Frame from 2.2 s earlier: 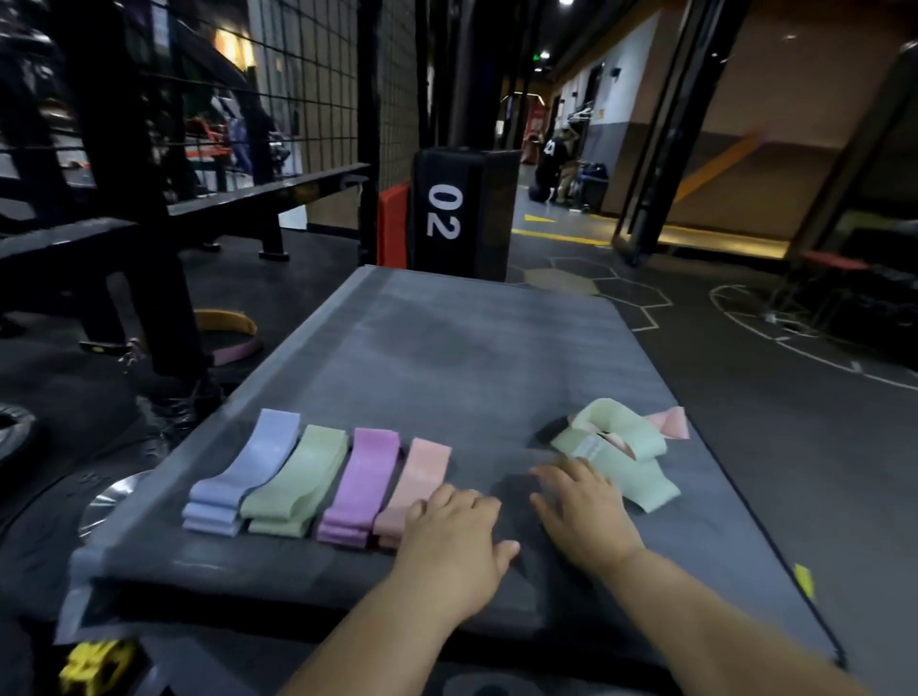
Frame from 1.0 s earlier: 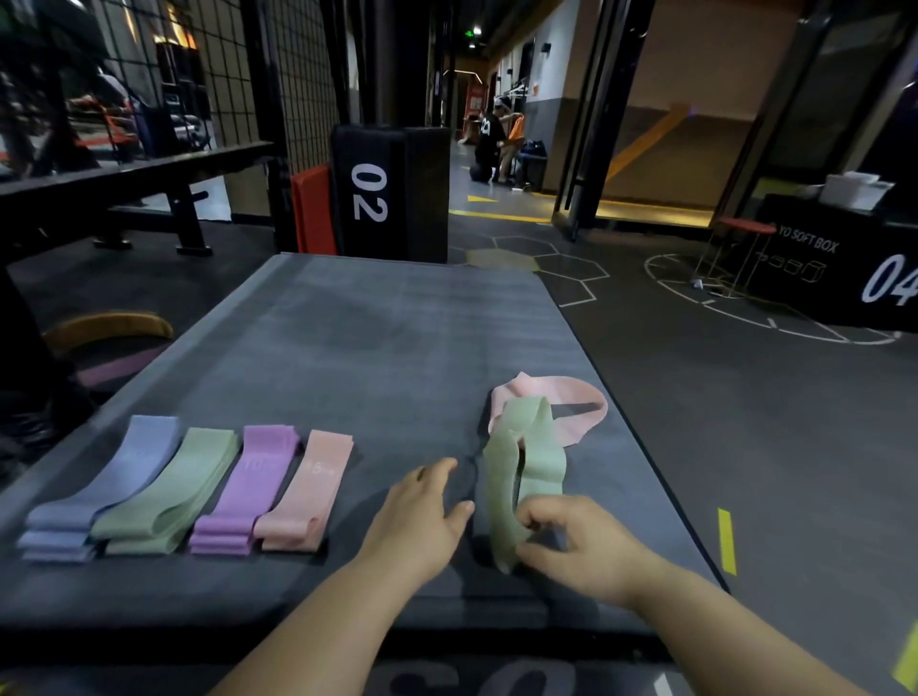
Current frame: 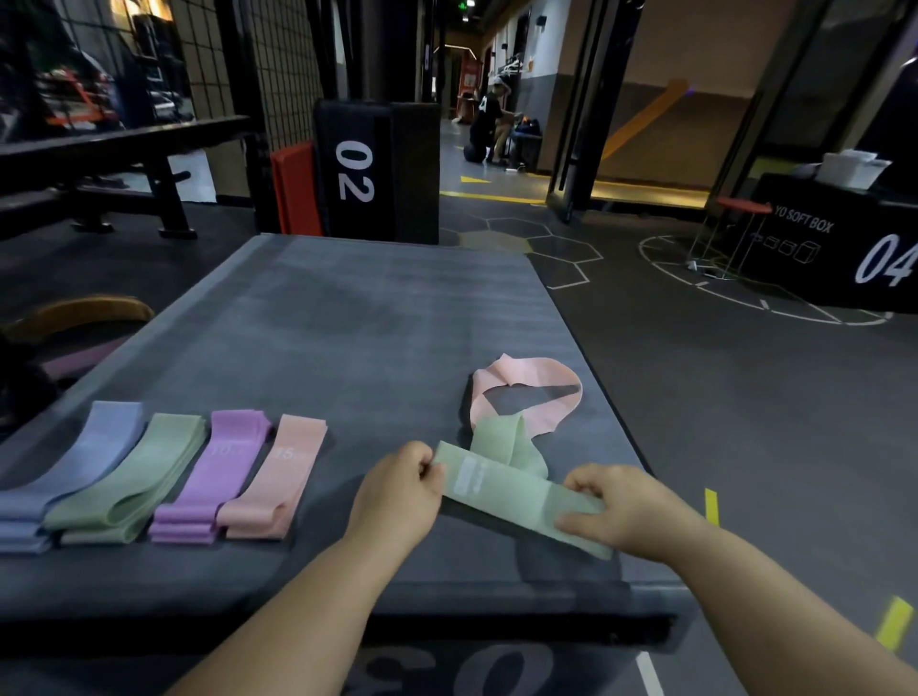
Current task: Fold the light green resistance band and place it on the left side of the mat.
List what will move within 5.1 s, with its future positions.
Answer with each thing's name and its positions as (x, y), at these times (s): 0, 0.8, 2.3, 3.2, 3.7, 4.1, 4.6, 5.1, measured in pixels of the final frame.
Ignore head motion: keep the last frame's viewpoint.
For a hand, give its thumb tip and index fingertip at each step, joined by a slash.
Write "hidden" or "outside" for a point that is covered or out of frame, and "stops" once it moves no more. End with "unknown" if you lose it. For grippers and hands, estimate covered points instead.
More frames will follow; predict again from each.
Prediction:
light green resistance band: (512, 485) (491, 495) (505, 498) (485, 506) (481, 515) (477, 505) (496, 502) (497, 502)
left hand: (435, 455)/(425, 472) (358, 466)/(359, 480) (389, 449)/(371, 484) (363, 469)/(355, 451) (456, 495)/(447, 430) (464, 535)/(464, 474) (465, 518)/(447, 473) (453, 522)/(434, 489)
right hand: (553, 520)/(564, 503) (601, 523)/(565, 465) (610, 500)/(617, 491) (566, 484)/(553, 475) (486, 461)/(487, 497) (483, 495)/(491, 470) (524, 476)/(520, 459) (539, 469)/(538, 450)

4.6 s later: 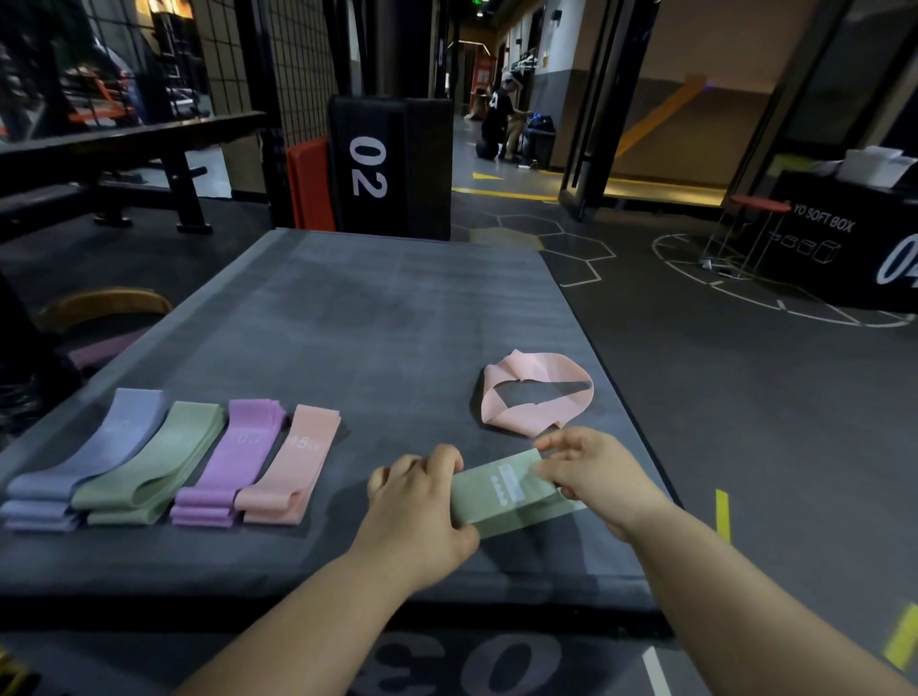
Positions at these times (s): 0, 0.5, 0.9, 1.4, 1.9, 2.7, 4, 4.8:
light green resistance band: (506, 494) (507, 494) (503, 503) (497, 509) (493, 511) (497, 496) (526, 495) (519, 499)
left hand: (475, 508)/(459, 464) (465, 512)/(446, 479) (457, 524)/(443, 494) (450, 533)/(439, 490) (449, 506)/(431, 496) (451, 500)/(438, 467) (506, 541)/(515, 483) (507, 535)/(506, 506)
right hand: (534, 468)/(531, 453) (550, 463)/(549, 444) (554, 480)/(556, 468) (550, 484)/(551, 470) (547, 490)/(545, 471) (552, 474)/(537, 469) (558, 469)/(526, 433) (543, 469)/(531, 436)

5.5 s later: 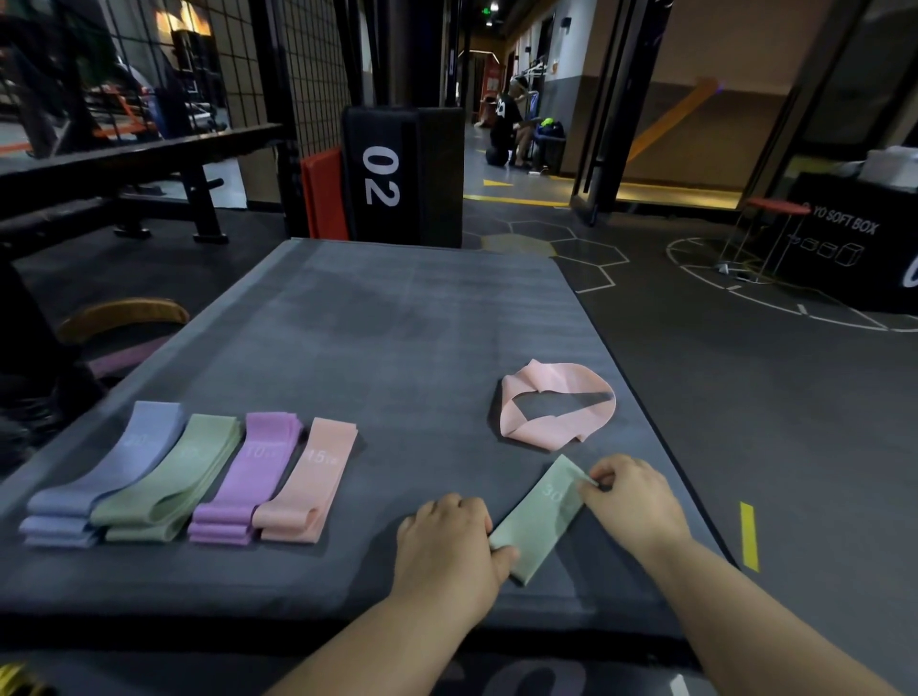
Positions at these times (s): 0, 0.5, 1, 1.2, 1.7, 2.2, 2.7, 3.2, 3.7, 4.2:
light green resistance band: (542, 518) (541, 512) (489, 502) (441, 486) (267, 449) (147, 447) (164, 463) (162, 463) (163, 470) (165, 477)
left hand: (517, 532)/(489, 514) (512, 534)/(490, 515) (466, 544)/(452, 554) (416, 532)/(407, 538) (243, 494)/(231, 522) (91, 475)/(64, 483) (116, 485)/(103, 495) (120, 486)/(102, 492) (111, 499)/(87, 495) (121, 507)/(98, 517)
right hand: (585, 479)/(586, 479) (584, 463)/(589, 466) (527, 455)/(530, 457) (483, 435)/(486, 438) (319, 397)/(326, 390) (218, 387)/(225, 385) (240, 415)/(232, 411) (222, 406)/(223, 412) (220, 411)/(228, 406) (216, 413)/(224, 416)

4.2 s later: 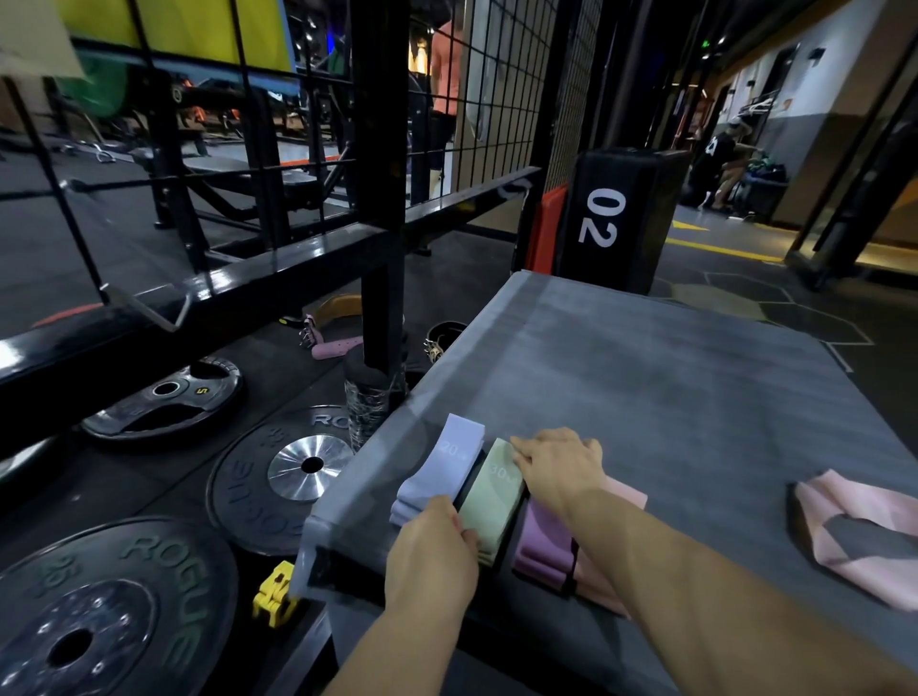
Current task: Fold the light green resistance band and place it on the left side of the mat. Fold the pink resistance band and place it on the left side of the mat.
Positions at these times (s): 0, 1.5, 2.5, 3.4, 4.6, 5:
pink resistance band: (862, 538) (862, 538) (845, 638) (857, 653) (844, 674) (850, 637)
left hand: (468, 516)/(455, 520) (807, 634)/(780, 620) outside/(862, 680) (908, 677)/(785, 638) (784, 608)/(777, 607) (790, 616)/(769, 605)
right hand: (517, 444)/(512, 444) (903, 603)/(901, 563) outside outside outside outside

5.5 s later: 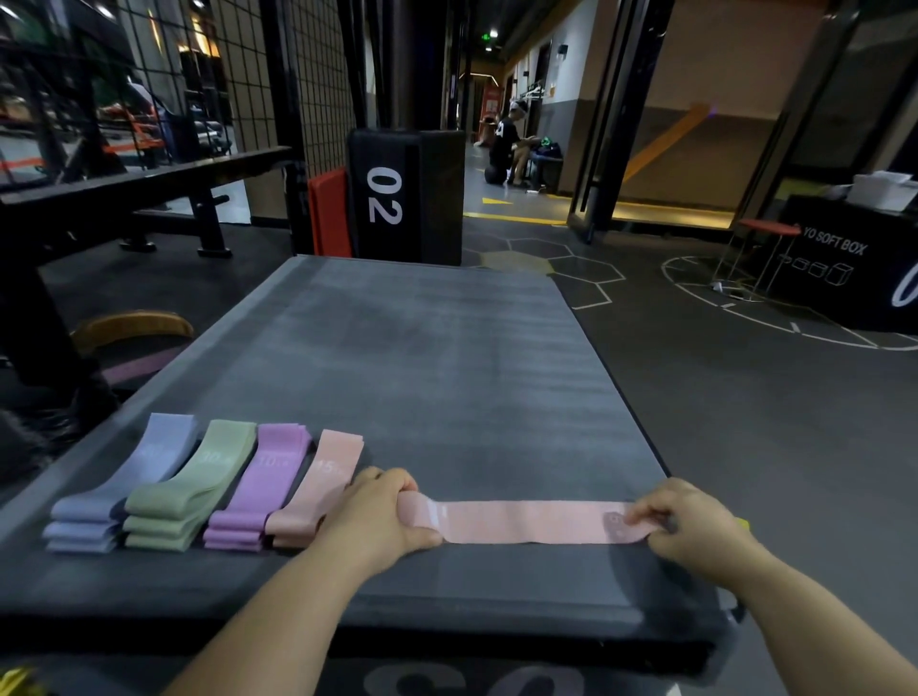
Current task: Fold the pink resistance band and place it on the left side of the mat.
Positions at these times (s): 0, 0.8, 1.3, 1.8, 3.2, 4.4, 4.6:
pink resistance band: (531, 521) (532, 521) (537, 500) (515, 503) (515, 526) (517, 533) (515, 534)
left hand: (444, 535)/(419, 490) (402, 511)/(397, 504) (402, 491)/(414, 491) (390, 491)/(382, 485) (494, 547)/(497, 478) (464, 548)/(458, 501) (463, 550)/(461, 504)
right hand: (654, 542)/(627, 529) (647, 527)/(648, 519) (658, 496)/(651, 495) (638, 505)/(643, 501) (533, 516)/(528, 501) (571, 510)/(566, 499) (571, 514)/(565, 502)

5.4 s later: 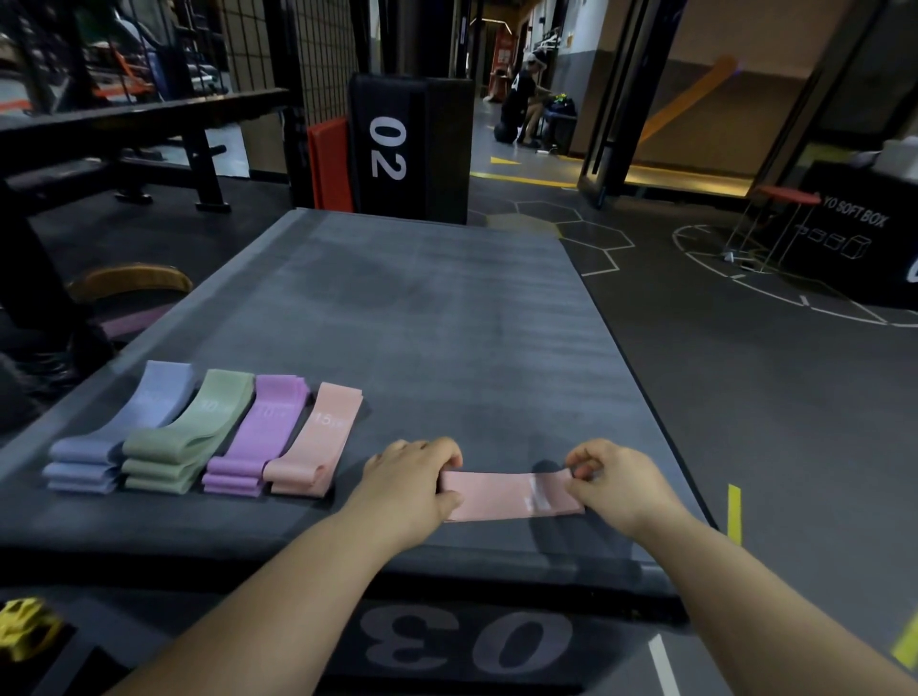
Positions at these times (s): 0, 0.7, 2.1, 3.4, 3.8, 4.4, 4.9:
pink resistance band: (512, 495) (511, 495) (521, 480) (521, 483) (515, 484) (502, 465) (325, 408)
left hand: (461, 483)/(459, 455) (459, 484)/(446, 466) (490, 499)/(483, 500) (487, 488)/(479, 480) (480, 492)/(456, 481) (457, 478)/(442, 470) (263, 434)/(238, 444)
right hand: (570, 481)/(565, 465) (579, 479)/(563, 469) (566, 458)/(563, 459) (566, 455)/(564, 427) (561, 459)/(572, 468) (547, 431)/(557, 438) (377, 369)/(384, 370)

